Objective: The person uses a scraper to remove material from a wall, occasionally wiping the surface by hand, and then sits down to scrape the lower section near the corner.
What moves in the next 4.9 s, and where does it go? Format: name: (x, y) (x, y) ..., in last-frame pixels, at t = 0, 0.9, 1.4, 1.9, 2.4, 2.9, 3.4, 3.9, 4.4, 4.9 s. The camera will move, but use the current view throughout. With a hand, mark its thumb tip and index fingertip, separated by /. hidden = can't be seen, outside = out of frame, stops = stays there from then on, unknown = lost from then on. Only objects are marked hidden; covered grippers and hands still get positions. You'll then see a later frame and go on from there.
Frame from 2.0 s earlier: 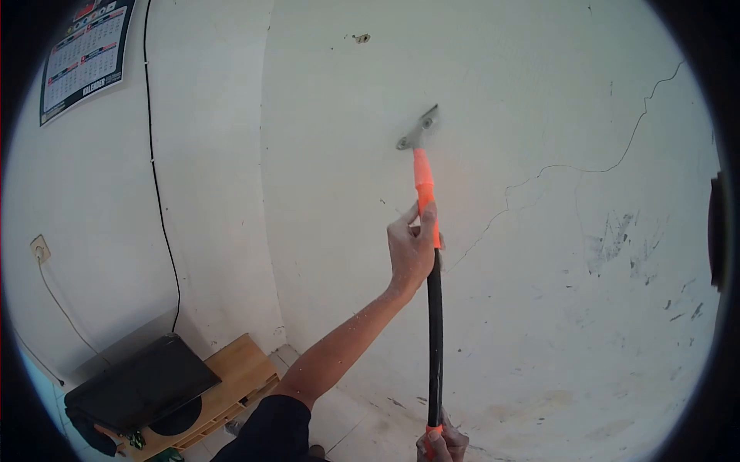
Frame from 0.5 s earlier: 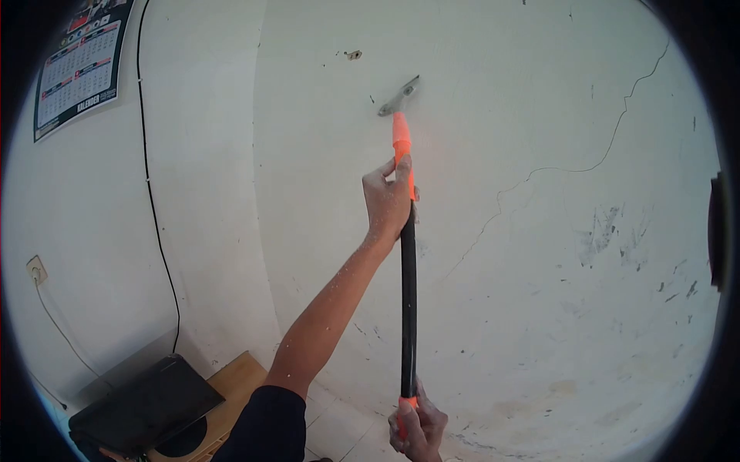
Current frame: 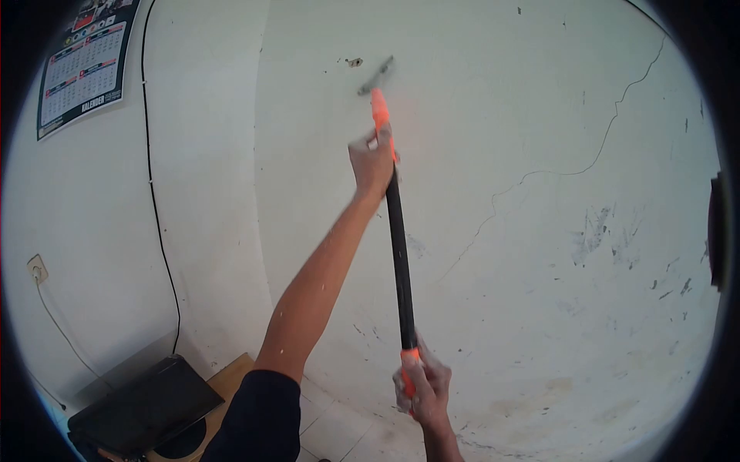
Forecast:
long scraper with orange and black handle: (393, 187) (466, 249) (455, 250) (450, 196) (530, 267) (543, 225) (546, 237) (512, 263) (511, 248) (518, 300)
left hand: (390, 124)/(393, 138) (465, 190)/(465, 194) (460, 188)/(462, 204) (448, 136)/(448, 146) (524, 203)/(520, 213) (514, 149)/(516, 162) (519, 166)/(521, 179) (497, 197)/(494, 207) (489, 174)/(490, 187) (513, 231)/(507, 240)
right hand: (406, 356)/(408, 330) (465, 407)/(455, 418) (449, 413)/(438, 422) (452, 392)/(437, 376) (548, 415)/(531, 410) (574, 394)/(561, 374) (582, 401)/(569, 380) (536, 415)/(526, 398) (540, 404)/(529, 386) (528, 432)/(517, 419)

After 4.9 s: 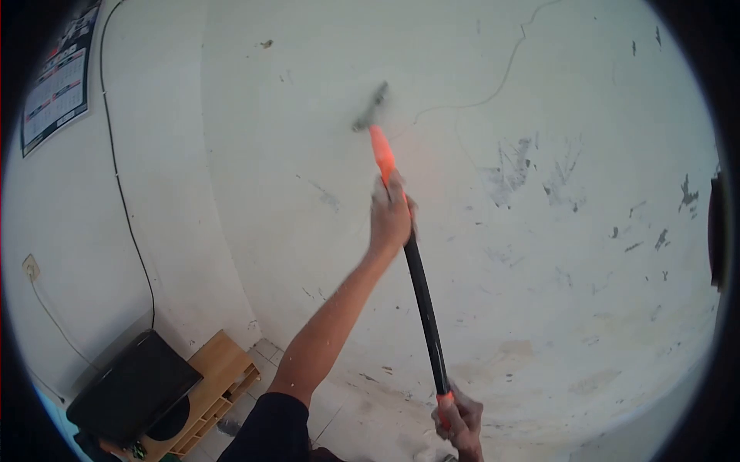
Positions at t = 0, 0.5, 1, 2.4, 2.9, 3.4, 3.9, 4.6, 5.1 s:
long scraper with orange and black handle: (410, 240) (419, 247) (354, 200) (273, 220) (283, 234) (267, 207) (257, 200) (252, 170) (259, 176)
left hand: (397, 168)/(402, 181) (411, 178)/(418, 192) (339, 141)/(354, 156) (268, 183)/(280, 194) (274, 198)/(284, 210) (261, 172)/(271, 185) (254, 167)/(263, 179) (250, 138)/(261, 150) (255, 144)/(265, 156)
right hand: (446, 397)/(438, 380) (441, 411)/(436, 392) (402, 348)/(402, 329) (279, 345)/(292, 334) (290, 352)/(301, 341) (275, 329)/(289, 319) (260, 320)/(275, 309) (258, 298)/(273, 288) (275, 295)/(287, 287)

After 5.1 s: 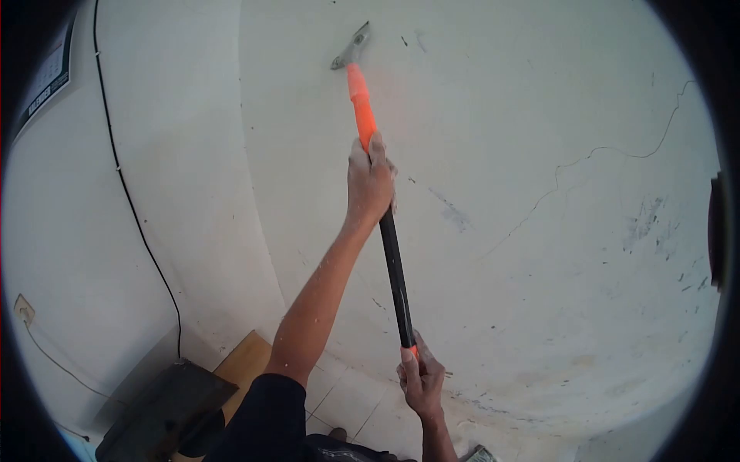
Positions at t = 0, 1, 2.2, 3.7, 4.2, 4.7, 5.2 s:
long scraper with orange and black handle: (379, 185) (446, 304) (457, 282) (472, 263) (507, 348) (528, 361) (542, 362)
left hand: (377, 133)/(383, 152) (452, 271)/(451, 279) (452, 241)/(456, 250) (462, 215)/(466, 227) (435, 264)/(430, 254) (428, 190)/(407, 151) (405, 300)/(398, 267)
right hand: (406, 351)/(408, 332) (461, 418)/(458, 418) (490, 416)/(483, 419) (519, 403)/(513, 408) (457, 434)/(456, 447) (447, 437)/(440, 453) (454, 433)/(445, 447)

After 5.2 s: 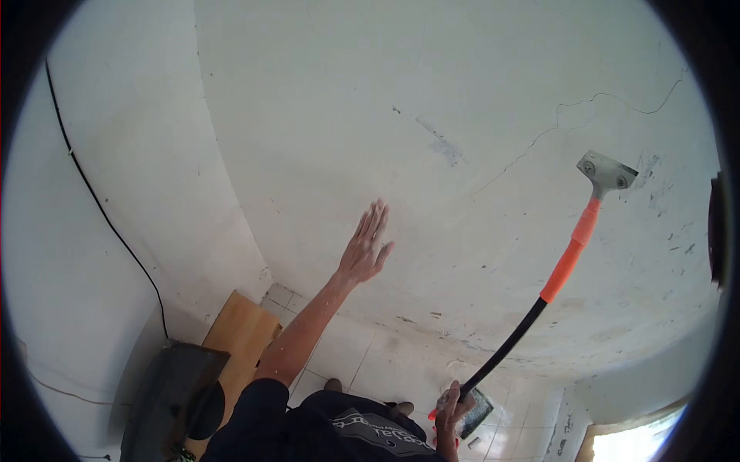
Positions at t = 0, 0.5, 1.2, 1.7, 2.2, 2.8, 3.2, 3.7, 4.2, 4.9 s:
long scraper with orange and black handle: (539, 305) (470, 298) (464, 296) (455, 286) (465, 287) (452, 278) (449, 278) (468, 290) (472, 293) (437, 273)
left hand: (395, 241)/(384, 206) (388, 260)/(368, 243) (455, 273)/(455, 260) (447, 261)/(448, 258) (461, 267)/(462, 266) (444, 255)/(447, 259) (440, 253)/(438, 251) (470, 273)/(465, 268) (470, 274)/(468, 272) (427, 254)/(420, 246)
right hand: (457, 382)/(450, 396) (440, 392)/(439, 405) (508, 403)/(497, 381) (509, 382)/(498, 363) (519, 381)/(508, 363) (512, 381)/(502, 362) (511, 377)/(500, 359) (525, 379)/(513, 365) (520, 379)/(515, 363) (500, 367)/(495, 347)

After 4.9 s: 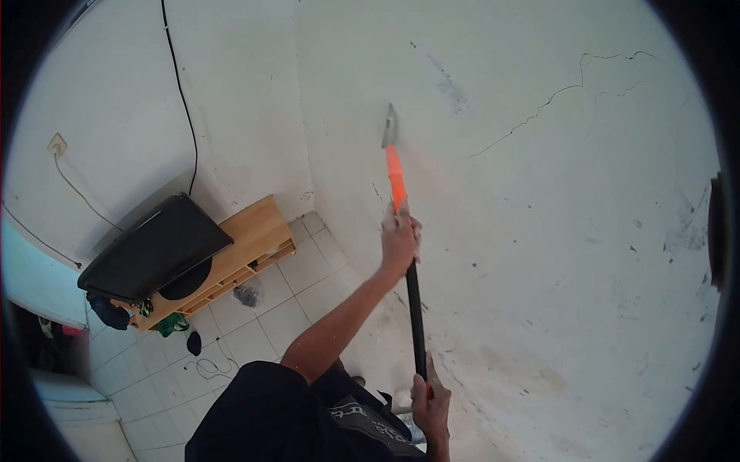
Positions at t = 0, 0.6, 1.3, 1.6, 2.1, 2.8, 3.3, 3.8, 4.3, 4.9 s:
long scraper with orange and black handle: (406, 229) (387, 216) (410, 285) (440, 279) (437, 283) (417, 257) (382, 232) (409, 293) (417, 331) (410, 344)
left hand: (403, 201)/(408, 198) (383, 179)/(391, 183) (393, 239)/(417, 249) (421, 230)/(442, 242) (433, 244)/(447, 257) (416, 224)/(423, 242) (370, 184)/(385, 207) (405, 235)/(416, 253) (397, 201)/(398, 204) (388, 211)/(387, 218)
right hand: (418, 381)/(430, 358) (405, 352)/(417, 326) (423, 433)/(422, 416) (454, 438)/(447, 412) (430, 414)/(442, 397) (411, 395)/(422, 379) (385, 367)/(390, 354) (407, 387)/(414, 389) (421, 406)/(426, 420) (421, 412)/(425, 421)

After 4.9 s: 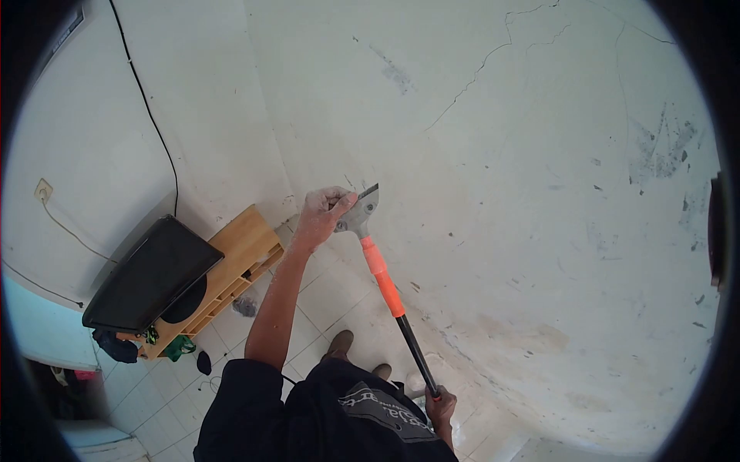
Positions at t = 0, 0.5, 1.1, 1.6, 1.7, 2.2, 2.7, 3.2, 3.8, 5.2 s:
long scraper with orange and black handle: (401, 320) (408, 331) (410, 330) (406, 334) (405, 333) (404, 333) (403, 332) (404, 301) (417, 232) (408, 222)
left hand: (354, 195)/(355, 201) (360, 206)/(361, 212) (362, 207)/(364, 211) (365, 208)/(361, 223) (365, 208)/(361, 223) (366, 213)/(361, 225) (365, 206)/(359, 217) (331, 198)/(311, 190) (403, 208)/(417, 199) (395, 195)/(407, 191)
right hand: (428, 388)/(434, 396) (429, 392)/(437, 399) (430, 392)/(437, 399) (429, 393)/(437, 399) (428, 393)/(437, 399) (428, 393)/(437, 398) (429, 390)/(437, 397) (437, 384)/(440, 389) (448, 398)/(452, 378) (443, 381)/(441, 354)

